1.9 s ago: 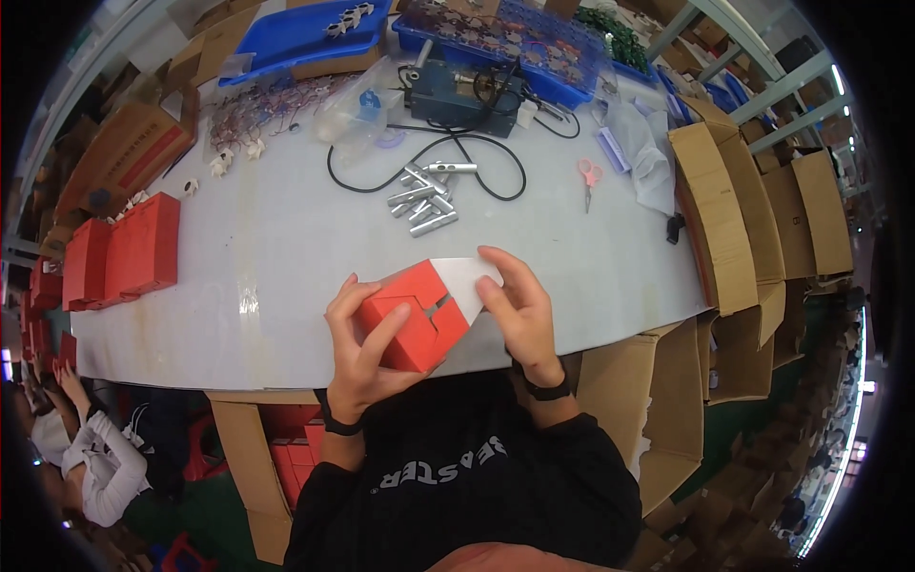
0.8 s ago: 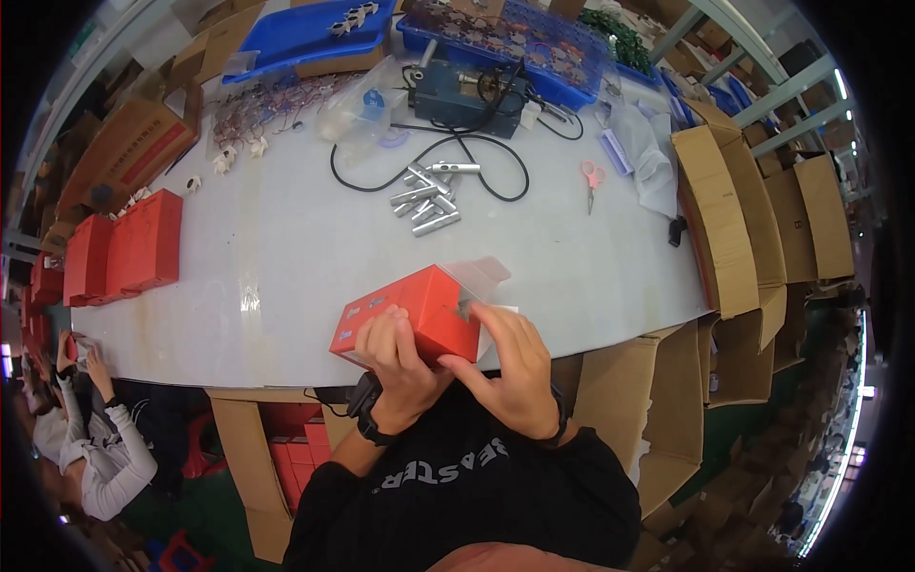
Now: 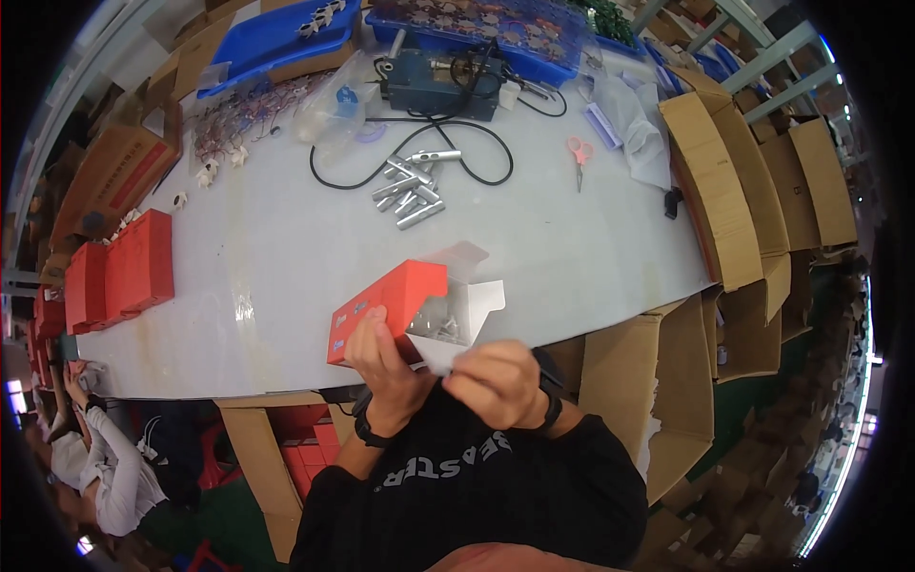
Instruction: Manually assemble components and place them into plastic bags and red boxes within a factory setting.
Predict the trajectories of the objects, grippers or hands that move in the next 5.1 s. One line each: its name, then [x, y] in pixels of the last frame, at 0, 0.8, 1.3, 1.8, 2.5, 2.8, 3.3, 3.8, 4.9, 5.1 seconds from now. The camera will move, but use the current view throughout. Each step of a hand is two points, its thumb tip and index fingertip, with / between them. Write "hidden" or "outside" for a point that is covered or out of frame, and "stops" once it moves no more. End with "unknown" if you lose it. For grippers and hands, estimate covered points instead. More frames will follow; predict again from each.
red cardboard product box: [396, 312] [410, 332] [422, 337] [403, 334] [375, 331] [373, 325] [323, 283] [371, 305] [324, 263] [324, 263]
clear plastic tray: [436, 317] [477, 345] [507, 348] [476, 345] [455, 321] [448, 312] [436, 299] [437, 299] [447, 303] [439, 300]
left hand: [446, 338]/[386, 316] [462, 358]/[426, 354] [467, 363]/[459, 357] [434, 368]/[411, 364] [343, 323]/[303, 281] [302, 269]/[282, 256] [287, 257]/[285, 256] [335, 329]/[330, 269] [401, 323]/[406, 262] [403, 320]/[408, 257]
right hand: [449, 372]/[456, 367] [498, 350]/[484, 304] [520, 346]/[500, 316] [452, 376]/[453, 324] [412, 383]/[409, 366] [422, 380]/[429, 363] [443, 351]/[450, 324] [456, 337]/[446, 293] [483, 317]/[491, 310] [475, 315]/[483, 310]

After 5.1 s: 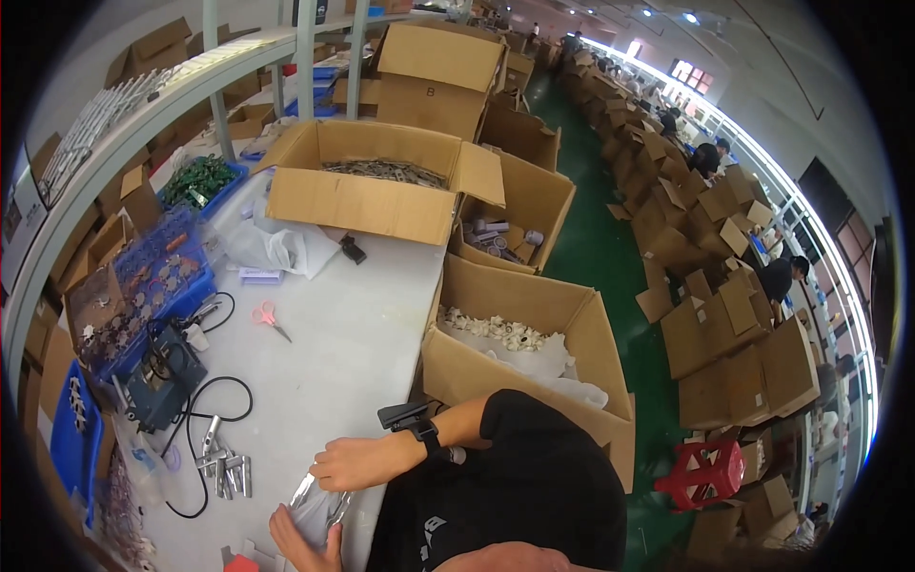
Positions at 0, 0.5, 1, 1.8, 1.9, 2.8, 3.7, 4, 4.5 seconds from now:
clear plastic tray: [317, 505] [309, 516] [303, 483] [312, 496] [313, 498] [294, 509] [282, 465] [276, 476] [276, 476]
white translucent bag: [315, 509] [306, 518] [309, 514] [316, 508] [311, 509] [301, 496] [379, 472] [361, 502] [345, 522]
left hand: [330, 531]/[276, 504] [323, 526]/[267, 499] [300, 524]/[263, 504] unknown
right hand: [343, 486]/[342, 478] [328, 500]/[322, 495] [296, 542]/[290, 532] [333, 509]/[319, 489] [333, 514]/[318, 492] [306, 507]/[296, 482] [385, 405]/[389, 398] [362, 448]/[366, 439] [372, 495]/[355, 479]

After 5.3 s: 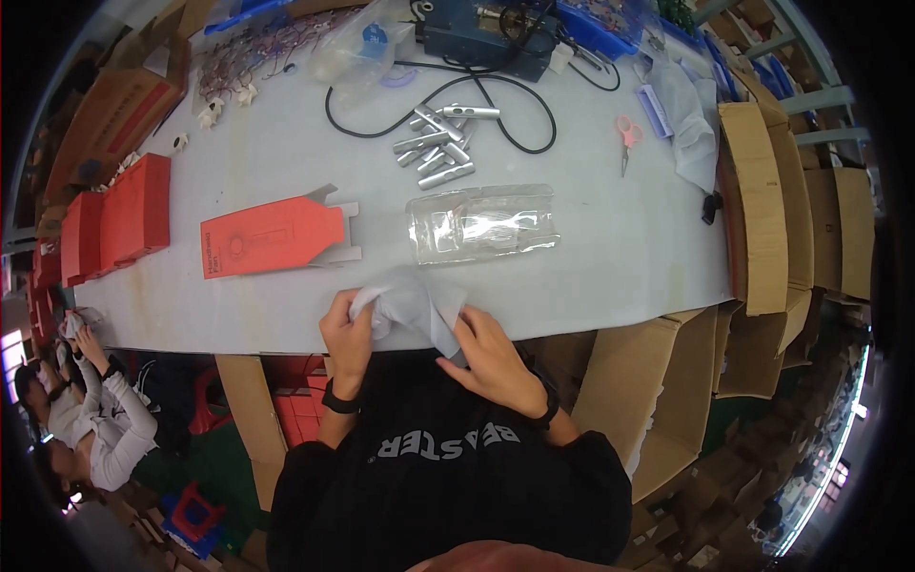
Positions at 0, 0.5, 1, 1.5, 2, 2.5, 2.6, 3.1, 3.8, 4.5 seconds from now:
white translucent bag: [407, 310] [377, 304] [395, 302] [400, 294] [401, 285] [406, 286] [405, 287] [431, 339] [457, 349] [471, 397]
gray handheld fan: [449, 345] [450, 311] [452, 306] [452, 296] [444, 312] [446, 314] [447, 315] [465, 348] [454, 356] [442, 365]
left hand: [365, 294]/[366, 297] [332, 305]/[322, 288] [406, 318]/[403, 277] [404, 323]/[399, 270] [385, 314]/[398, 270] [393, 319]/[393, 263] [397, 318]/[400, 260] [437, 358]/[450, 314] [461, 368]/[460, 348] [445, 401]/[474, 348]
right hand: [444, 361]/[447, 318] [466, 332]/[465, 298] [471, 316]/[472, 289] [464, 320]/[474, 287] [445, 351]/[463, 306] [453, 355]/[460, 304] [457, 355]/[461, 307] [460, 361]/[466, 317] [457, 357]/[462, 320] [449, 411]/[440, 406]

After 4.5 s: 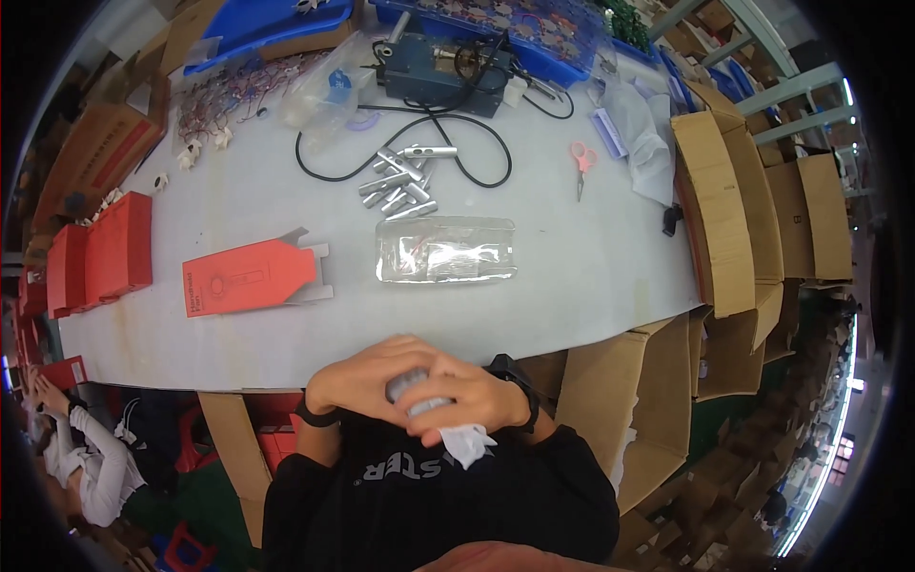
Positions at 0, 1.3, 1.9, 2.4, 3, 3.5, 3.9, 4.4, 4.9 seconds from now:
white translucent bag: [443, 419] [397, 337] [391, 335] [419, 360] [472, 322] [443, 250] stops
left hand: [419, 425]/[443, 373] [398, 354]/[395, 316] [395, 347]/[384, 307] [414, 371]/[421, 338] [454, 347]/[446, 294] [412, 290]/[386, 231] [415, 287]/[385, 229] [414, 286]/[385, 230] [409, 288]/[404, 257]
right hand: [422, 433]/[412, 427] [427, 346]/[430, 328] [441, 362]/[439, 346] [457, 318]/[451, 307] [497, 317]/[498, 280] [513, 227]/[517, 231] [496, 245]/[519, 242] [504, 258]/[518, 245] [494, 270]/[502, 253]

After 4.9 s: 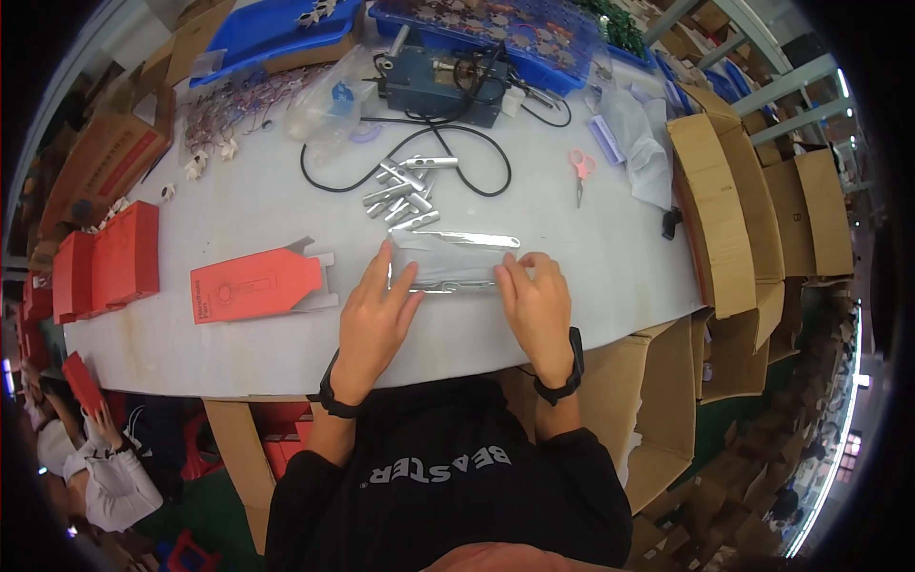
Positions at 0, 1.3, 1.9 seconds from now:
clear plastic tray: [453, 263] [444, 287] [534, 269]
white translucent bag: [452, 263] [441, 290] [528, 267]
left hand: [416, 295]/[412, 265] [334, 359]/[301, 336] [443, 292]/[448, 262]
right hand: [499, 278]/[507, 261] [476, 317]/[459, 273] [527, 295]/[525, 255]

